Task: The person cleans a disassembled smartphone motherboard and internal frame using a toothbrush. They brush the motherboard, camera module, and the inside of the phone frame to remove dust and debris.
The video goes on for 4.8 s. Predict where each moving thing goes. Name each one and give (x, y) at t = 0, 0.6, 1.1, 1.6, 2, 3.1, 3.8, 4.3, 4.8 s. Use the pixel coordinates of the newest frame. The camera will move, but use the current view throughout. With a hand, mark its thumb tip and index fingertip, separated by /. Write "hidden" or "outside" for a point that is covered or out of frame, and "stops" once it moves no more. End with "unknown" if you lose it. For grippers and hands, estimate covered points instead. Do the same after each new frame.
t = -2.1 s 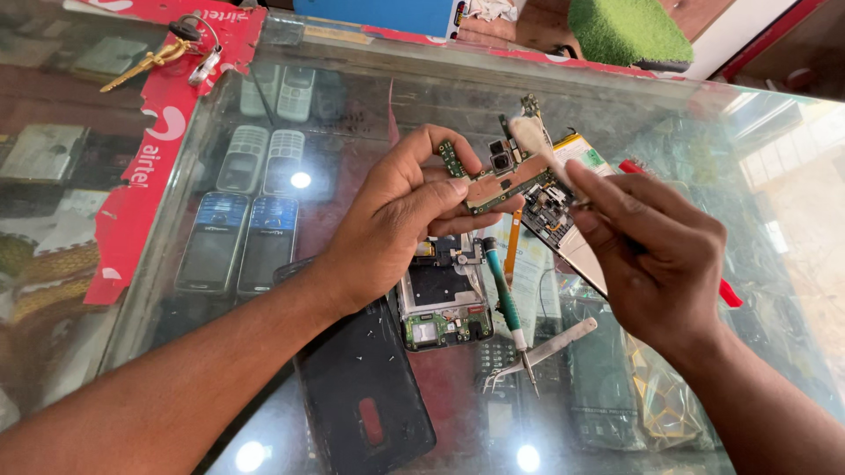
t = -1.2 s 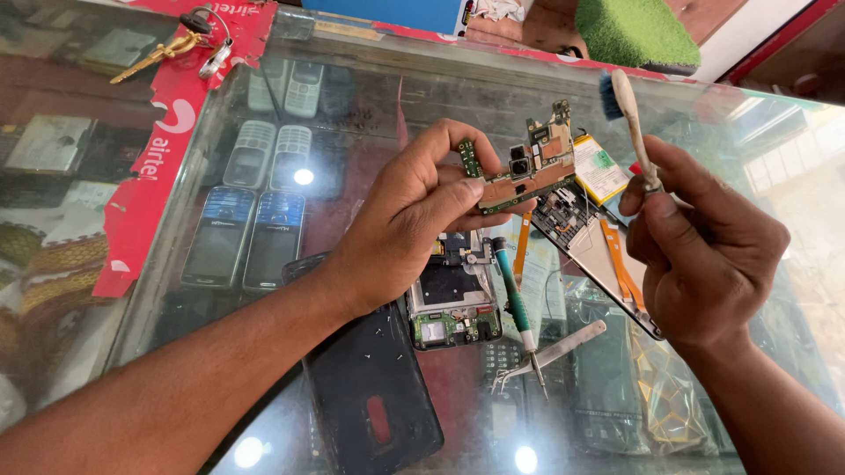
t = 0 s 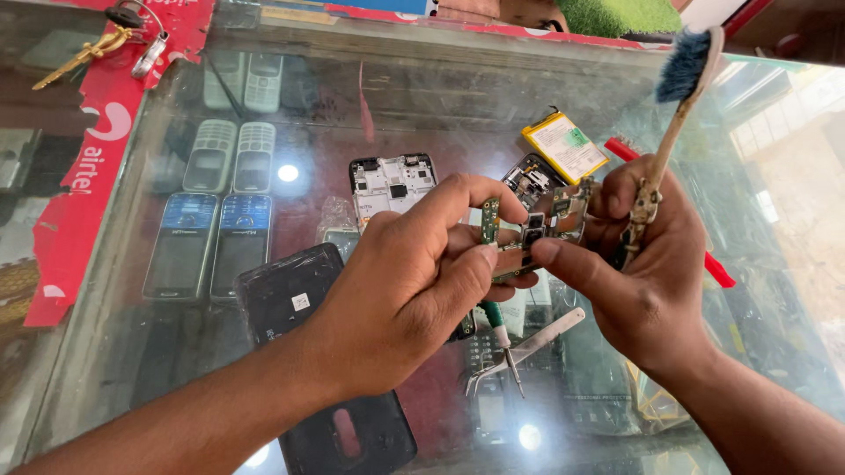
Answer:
green and copper phone motherboard: (531, 251) (523, 248) (521, 242) (520, 214) (505, 166) (497, 206) (482, 203) (471, 190) (459, 180)
white toothbrush with blue bristles: (657, 169) (654, 170) (648, 160) (657, 164) (671, 159) (615, 168) (537, 187) (520, 189) (489, 220)
left hand: (490, 240)/(520, 209) (483, 238)/(513, 201) (471, 221)/(507, 191) (474, 215)/(487, 187) (440, 186)/(461, 166) (460, 176)/(474, 143) (468, 204)/(472, 174) (462, 196)/(464, 182) (455, 194)/(465, 168)
right hand: (542, 248)/(612, 213) (543, 246)/(608, 213) (564, 224)/(607, 202) (564, 206)/(611, 194) (584, 216)/(622, 199) (589, 202)/(582, 166) (549, 230)/(551, 166) (532, 230)/(527, 179) (514, 253)/(502, 203)

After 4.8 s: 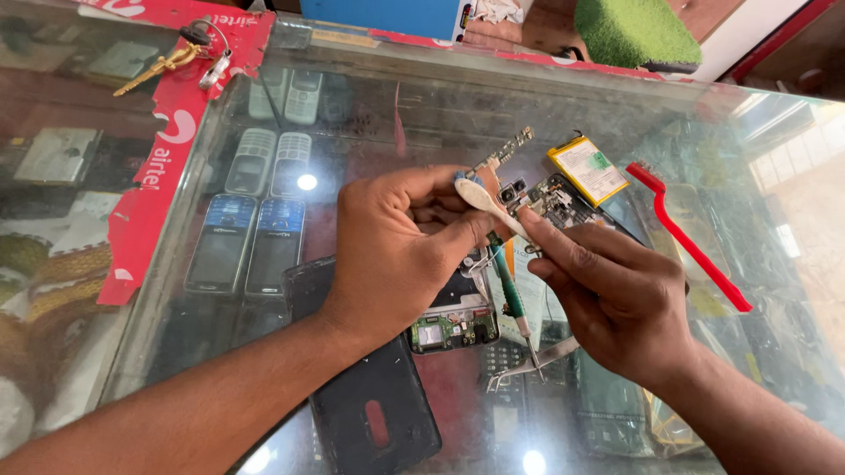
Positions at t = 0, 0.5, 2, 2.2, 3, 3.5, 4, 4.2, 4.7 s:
green and copper phone motherboard: (496, 193) (504, 206) (503, 210) (507, 206) (504, 203) (498, 198) (502, 197) (503, 191) (536, 199)
white toothbrush with blue bristles: (519, 231) (539, 208) (524, 211) (543, 198) (536, 218) (519, 232) (632, 176) (678, 169) (664, 184)
left hand: (492, 205)/(501, 183) (501, 210)/(505, 211) (499, 211)/(501, 211) (500, 211)/(503, 201) (498, 210)/(502, 202) (496, 208)/(500, 193) (494, 196)/(495, 183) (484, 196)/(482, 184) (492, 224)/(530, 164)
right hand: (539, 262)/(532, 215) (556, 246)/(556, 194) (544, 256)/(541, 201) (553, 242)/(553, 187) (557, 259)/(559, 207) (540, 260)/(534, 210) (622, 205)/(611, 180) (611, 211)/(626, 202) (591, 227)/(584, 196)

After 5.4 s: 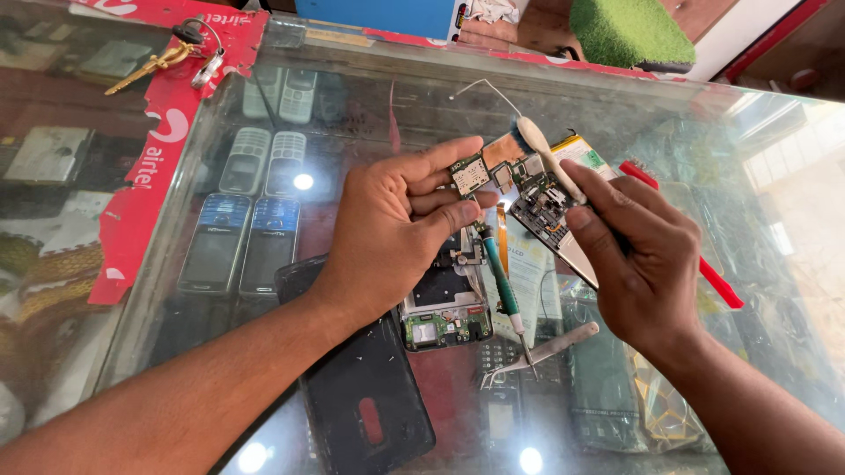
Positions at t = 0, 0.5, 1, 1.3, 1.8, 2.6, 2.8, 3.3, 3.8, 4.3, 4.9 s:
green and copper phone motherboard: (499, 162) (494, 153) (492, 147) (486, 143) (491, 154) (487, 144) (480, 133) (483, 138) (478, 136) (485, 151) (503, 162)
white toothbrush with blue bristles: (568, 183) (518, 217) (535, 210) (562, 183) (545, 188) (523, 225) (524, 233) (518, 227) (581, 177) (548, 188) (514, 224)
left hand: (477, 206)/(479, 141) (470, 195)/(473, 133) (465, 193)/(468, 130) (464, 190)/(464, 129) (467, 198)/(472, 140) (451, 182)/(463, 123) (444, 176)/(454, 119) (446, 173)/(456, 119) (442, 174)/(451, 120) (454, 183)/(465, 134) (469, 189)/(483, 142)
right hand: (577, 211)/(575, 164) (533, 249)/(529, 205) (543, 239)/(546, 189) (562, 221)/(567, 176) (544, 231)/(548, 177) (537, 252)/(529, 208) (536, 259)/(527, 212) (536, 256)/(529, 211) (586, 207)/(596, 168) (552, 222)/(555, 176) (527, 258)/(522, 204)

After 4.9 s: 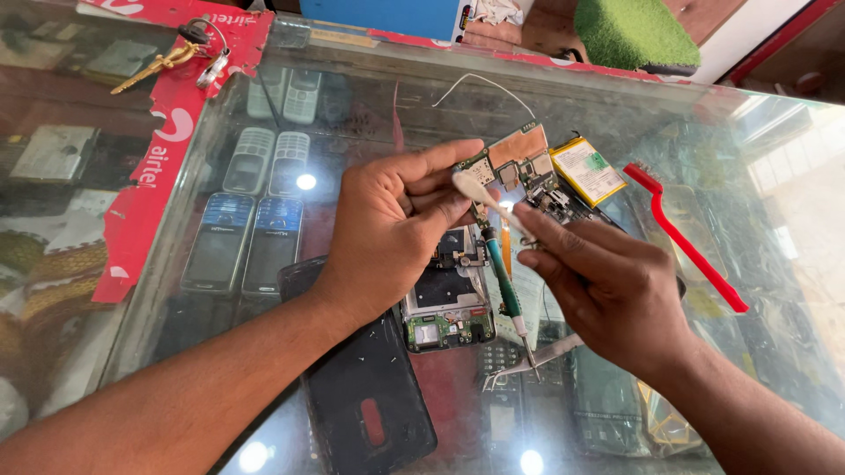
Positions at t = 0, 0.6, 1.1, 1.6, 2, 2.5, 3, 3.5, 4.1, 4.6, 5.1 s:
green and copper phone motherboard: (504, 161) (503, 154) (501, 155) (491, 144) (492, 148) (473, 121) (483, 136) (457, 133) (438, 124) (459, 134) (457, 191)
white toothbrush with blue bristles: (515, 223) (518, 215) (526, 217) (513, 228) (514, 227) (522, 233) (524, 230) (611, 197) (588, 323) (602, 319) (602, 319)
left hand: (470, 188)/(485, 140) (464, 185)/(476, 138) (460, 182)/(476, 137) (445, 166)/(460, 129) (444, 169)/(460, 134) (419, 147)/(437, 114) (433, 153)/(450, 122) (412, 136)/(432, 109) (390, 128)/(412, 106) (408, 130)/(429, 112) (404, 195)/(435, 195)
right hand: (529, 258)/(523, 203) (530, 258)/(525, 206) (532, 252)/(529, 199) (529, 260)/(522, 213) (533, 258)/(525, 211) (539, 262)/(531, 214) (541, 256)/(534, 211) (621, 212)/(623, 190) (573, 308)/(604, 309) (566, 204)/(555, 175) (506, 185)/(499, 174)

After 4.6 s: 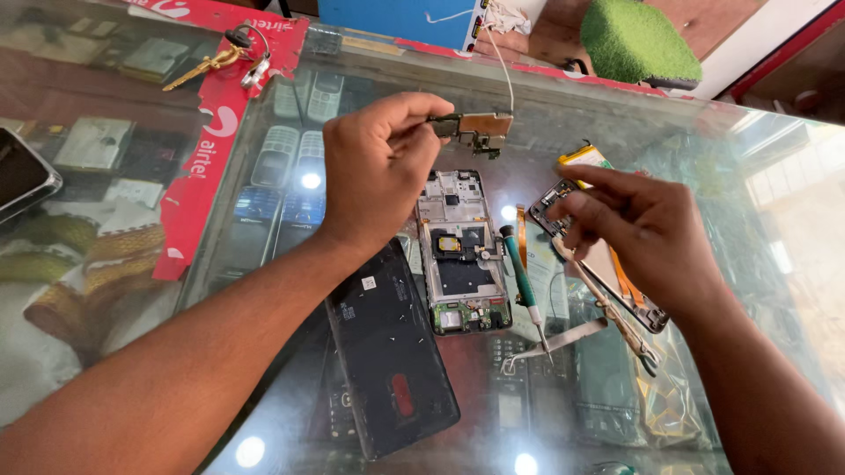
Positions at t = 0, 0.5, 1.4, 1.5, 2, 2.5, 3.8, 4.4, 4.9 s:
green and copper phone motherboard: (473, 128) (467, 184) (448, 203) (448, 203) (451, 201) (453, 194) (483, 172) (448, 132) (414, 104)
phone internal frame: (462, 252) (462, 252) (462, 252) (462, 252) (462, 252) (460, 245) (481, 221) (452, 182) (426, 154)
small black and yellow speaker flex module: (465, 247) (465, 247) (465, 247) (465, 247) (465, 247) (465, 247) (482, 274) (469, 228) (481, 209)
left hand: (425, 124)/(445, 108) (418, 187)/(448, 187) (428, 207)/(431, 172) (424, 196)/(429, 161) (438, 222)/(440, 161) (444, 222)/(439, 165) (445, 148)/(456, 115) (423, 132)/(420, 90) (390, 106)/(378, 62)
right hand: (573, 197)/(562, 170) (515, 179)/(508, 169) (484, 222)/(485, 198) (485, 228)/(485, 196) (506, 206)/(494, 190) (505, 205)/(498, 178) (527, 173)/(522, 151) (493, 235)/(526, 176) (520, 230)/(524, 202)

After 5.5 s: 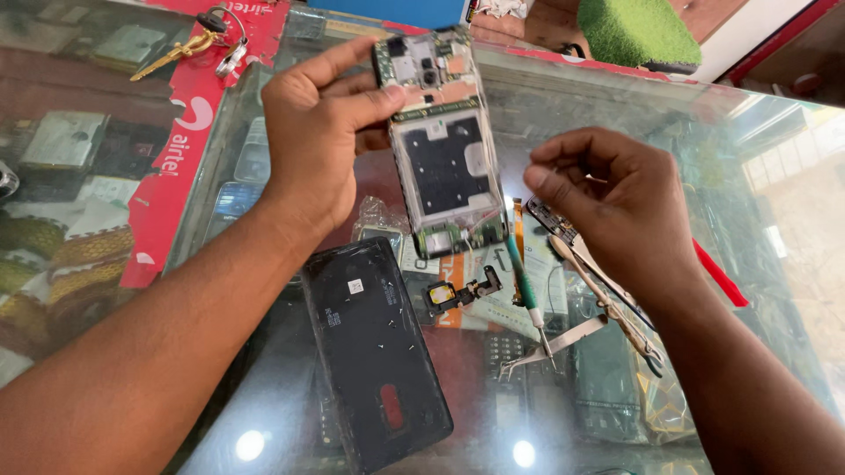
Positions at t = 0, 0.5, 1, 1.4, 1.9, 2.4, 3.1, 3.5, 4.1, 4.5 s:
green and copper phone motherboard: (430, 86) (506, 149) (506, 158) (505, 162) (505, 162) (507, 161) (514, 151) (508, 151) (525, 167) (528, 166)
phone internal frame: (442, 148) (500, 205) (499, 212) (498, 214) (498, 214) (498, 213) (503, 204) (501, 204) (514, 217) (517, 218)
left hand: (397, 94)/(387, 36) (467, 139)/(471, 77) (464, 134)/(472, 93) (464, 133)/(468, 98) (465, 136)/(469, 97) (466, 137)/(472, 95) (472, 164)/(476, 76) (474, 163)/(473, 80) (491, 178)/(491, 95) (490, 180)/(494, 92)
right hand: (529, 172)/(534, 154) (545, 169)/(532, 136) (549, 168)/(535, 140) (549, 166)/(534, 144) (546, 166)/(532, 149) (550, 166)/(537, 148) (554, 159)/(542, 141) (549, 167)/(539, 137) (545, 167)/(544, 134) (546, 168)/(546, 128)

